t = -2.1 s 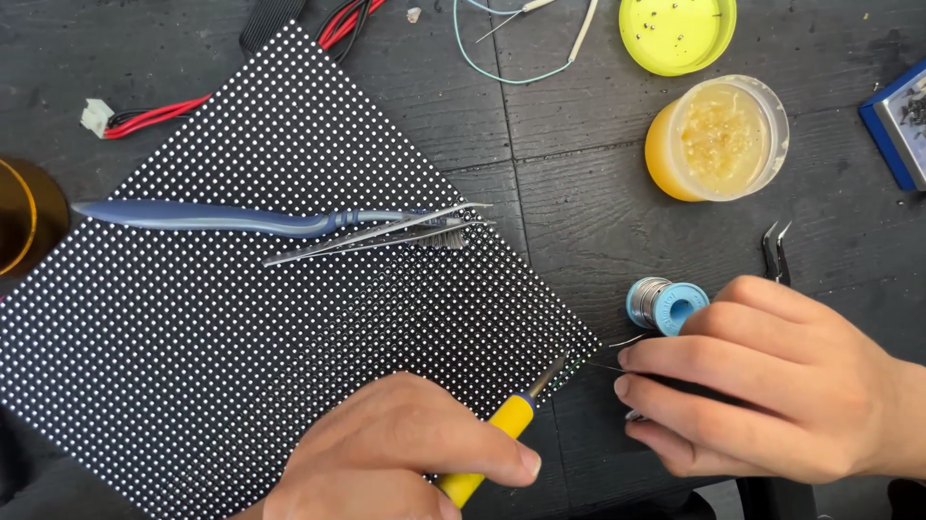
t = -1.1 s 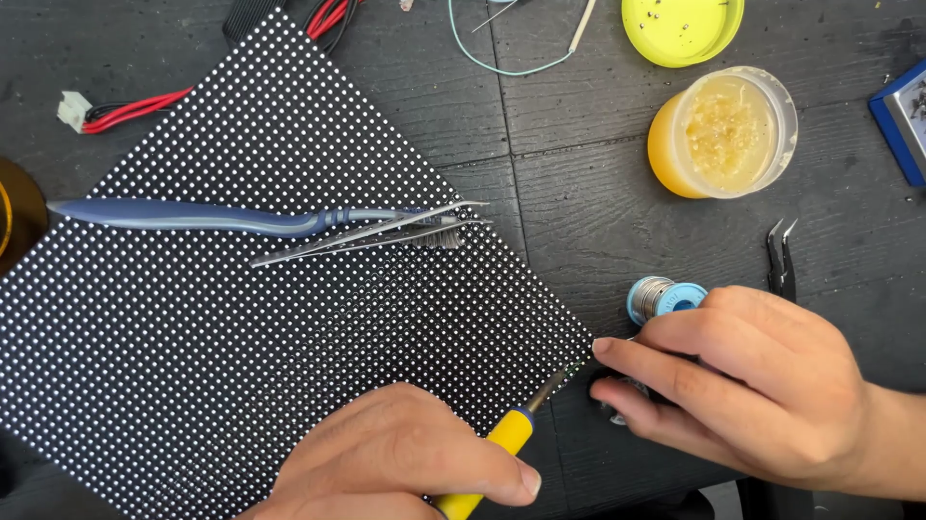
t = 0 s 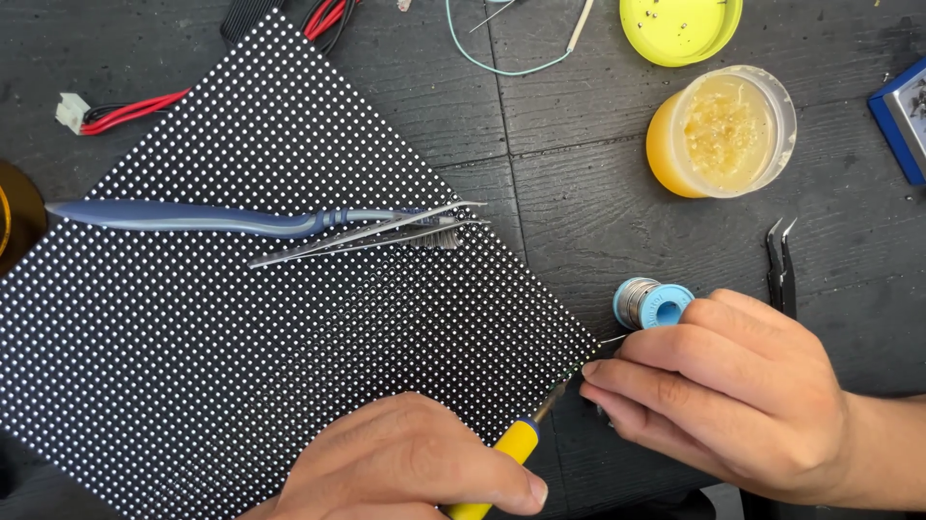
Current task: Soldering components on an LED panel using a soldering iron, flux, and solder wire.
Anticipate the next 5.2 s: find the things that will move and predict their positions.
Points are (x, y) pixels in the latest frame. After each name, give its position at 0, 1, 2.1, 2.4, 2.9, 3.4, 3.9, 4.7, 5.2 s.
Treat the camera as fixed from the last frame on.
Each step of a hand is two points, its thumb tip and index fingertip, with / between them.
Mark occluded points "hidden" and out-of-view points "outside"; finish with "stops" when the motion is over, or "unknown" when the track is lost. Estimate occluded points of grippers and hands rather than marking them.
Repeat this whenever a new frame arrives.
soldering iron with yellow and blue handle: (472, 508) (456, 505) (442, 498) (429, 499) (416, 497) (419, 494) (423, 492) (426, 497) (446, 506)
small copper wire spool with white label: (608, 410) (618, 392) (600, 407) (600, 408) (598, 407) (609, 395) (595, 404) (595, 408) (618, 411)
left hand: (448, 510)/(532, 499) outside/(512, 505) (419, 503)/outside (399, 519)/outside outside outside outside (388, 518)/outside outside
right hand: (590, 387)/(598, 368) (577, 398)/(599, 362) (582, 390)/(577, 360) (579, 391)/(571, 361) (573, 389)/(561, 358) (566, 390)/(570, 354) (578, 393)/(565, 360) (577, 389)/(570, 367) (588, 477)/(634, 405)

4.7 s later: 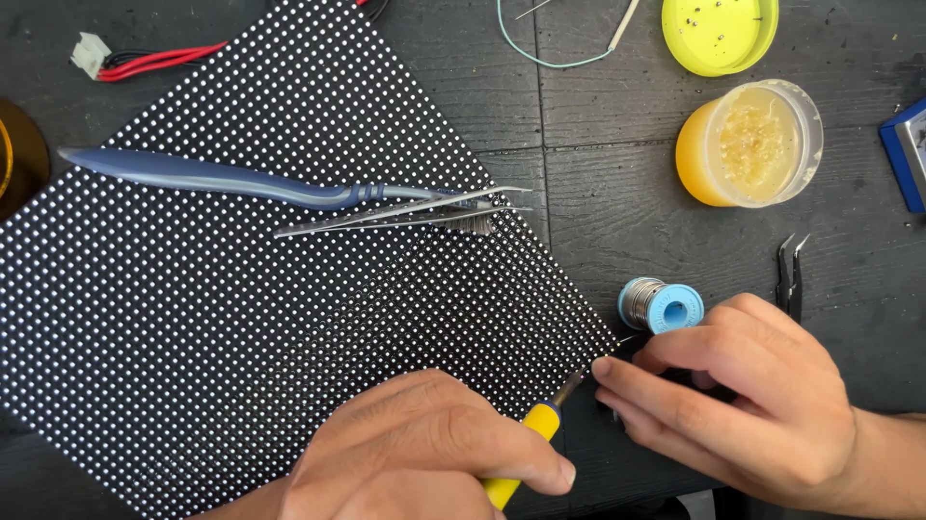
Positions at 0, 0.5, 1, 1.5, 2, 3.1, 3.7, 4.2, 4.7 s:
soldering iron with yellow and blue handle: (501, 490) (521, 499) (531, 497) (539, 492) (541, 490) (542, 485) (545, 482) (563, 434) (545, 442)
blue spool of solder wire: (661, 308) (661, 308) (682, 322) (728, 344) (706, 355) stops
small copper wire spool with white label: (616, 412) (638, 421) stops
left hand: (475, 508)/outside outside (530, 500)/outside outside (527, 517)/outside (534, 512)/outside (550, 474)/(594, 478) (565, 467)/(602, 455) (562, 498)/(522, 513)
right hand: (611, 391)/(607, 369) (620, 479)/(668, 410) (685, 354)/(666, 314) (770, 346)/(699, 339) (654, 389)/(651, 361) (644, 387)/(630, 369) (646, 388)/(636, 367) stops

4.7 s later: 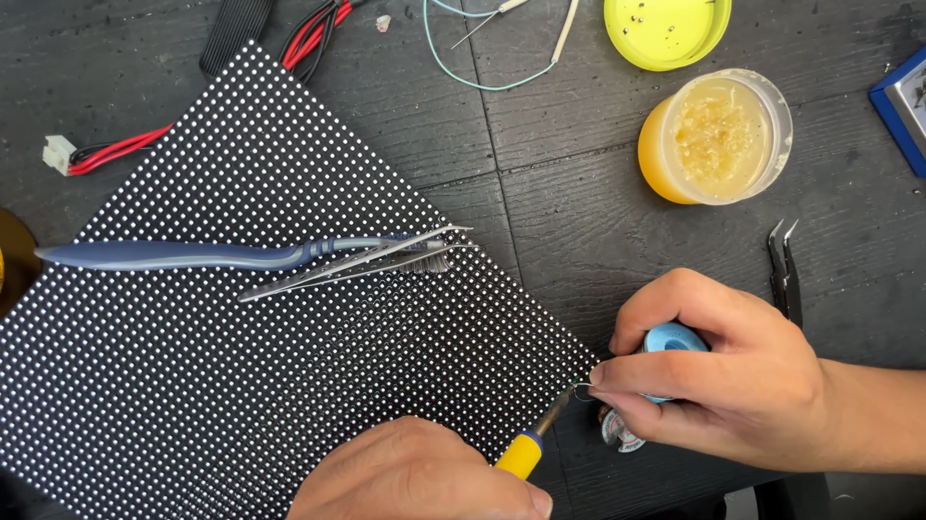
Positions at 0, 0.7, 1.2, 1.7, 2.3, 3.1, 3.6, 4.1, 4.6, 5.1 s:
blue spool of solder wire: (671, 357) (675, 358) (677, 359) (677, 360) (676, 361) (677, 362) (682, 363) (694, 366) (686, 366) (674, 368)
left hand: (534, 518)/outside (492, 519)/(543, 506) (502, 519)/(551, 515) (508, 518)/(552, 518) outside/(550, 519) outside (508, 519)/outside outside (516, 517)/outside (508, 510)/outside

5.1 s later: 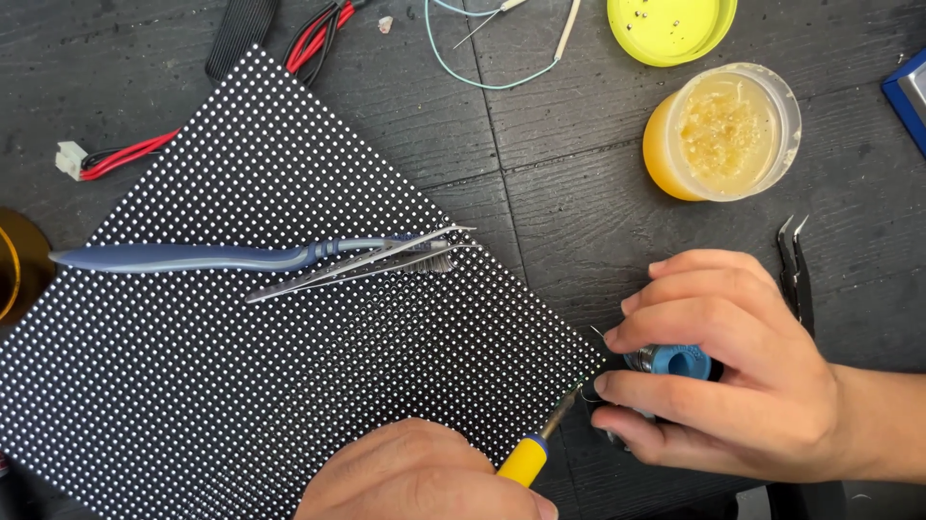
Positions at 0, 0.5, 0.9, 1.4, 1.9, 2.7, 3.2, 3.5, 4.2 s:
left hand: (499, 505)/(559, 519) (500, 508)/outside (503, 508)/outside (504, 511)/outside (502, 511)/outside outside outside stops

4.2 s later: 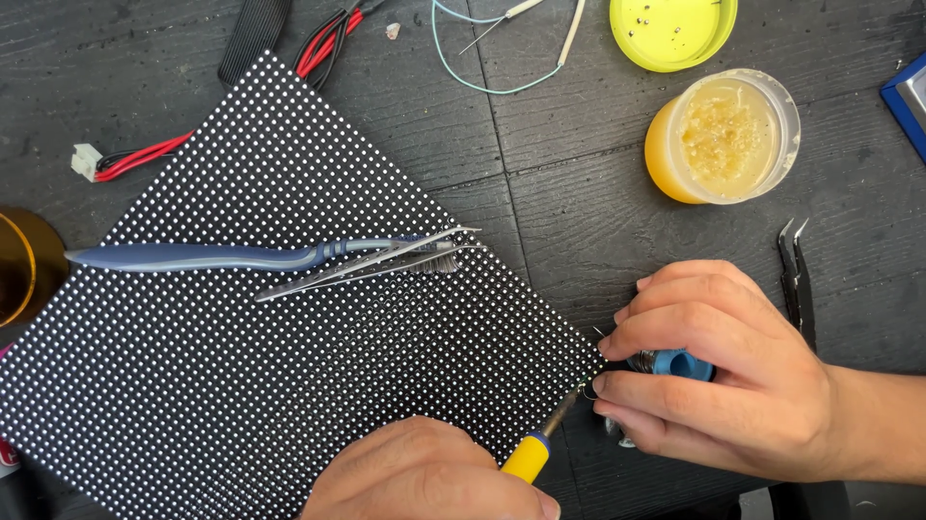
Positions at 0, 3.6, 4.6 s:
right hand: (606, 410)/(605, 385) (746, 420)/(766, 357) (781, 467)/(762, 400)

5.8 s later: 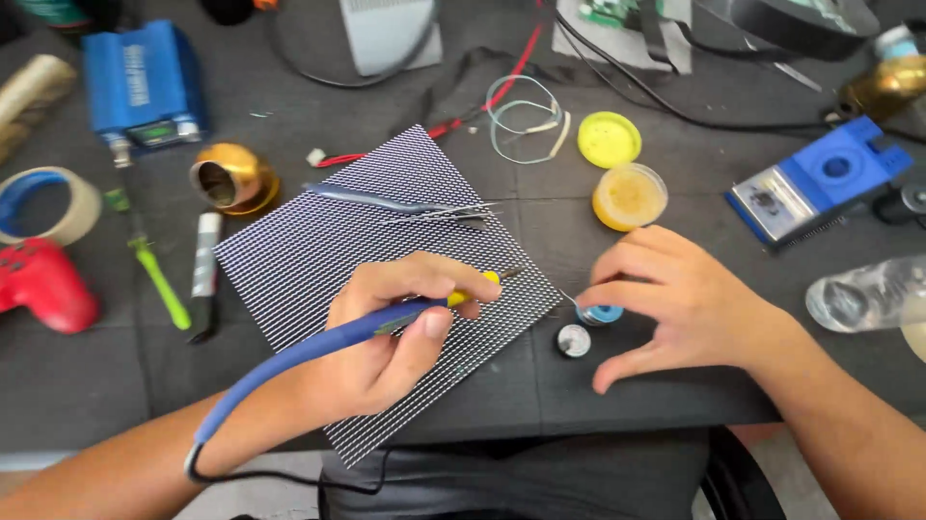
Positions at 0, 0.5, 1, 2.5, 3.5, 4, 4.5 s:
soldering iron with yellow and blue handle: (418, 308) (446, 276) (448, 271) (446, 266) (448, 296) (454, 296) (459, 296)
blue spool of solder wire: (599, 309) (605, 299) (608, 303) (616, 238) stops
small copper wire spool with white label: (573, 341) (573, 341) (573, 341) (583, 282) stops
black curved tweezers: (695, 303) (695, 303) hidden hidden (657, 304) (644, 354) (643, 369)
left hand: (436, 319)/(440, 289) (452, 283)/(458, 274) (454, 280)/(458, 275) (450, 276)/(456, 269) (448, 311)/(476, 299) unknown
right hand: (591, 393)/(585, 310) (572, 330)/(583, 304) (590, 306)/(586, 272) (592, 276)/(582, 248) (740, 302)/(734, 287) (704, 372)/(720, 355) (688, 339)/(685, 319)

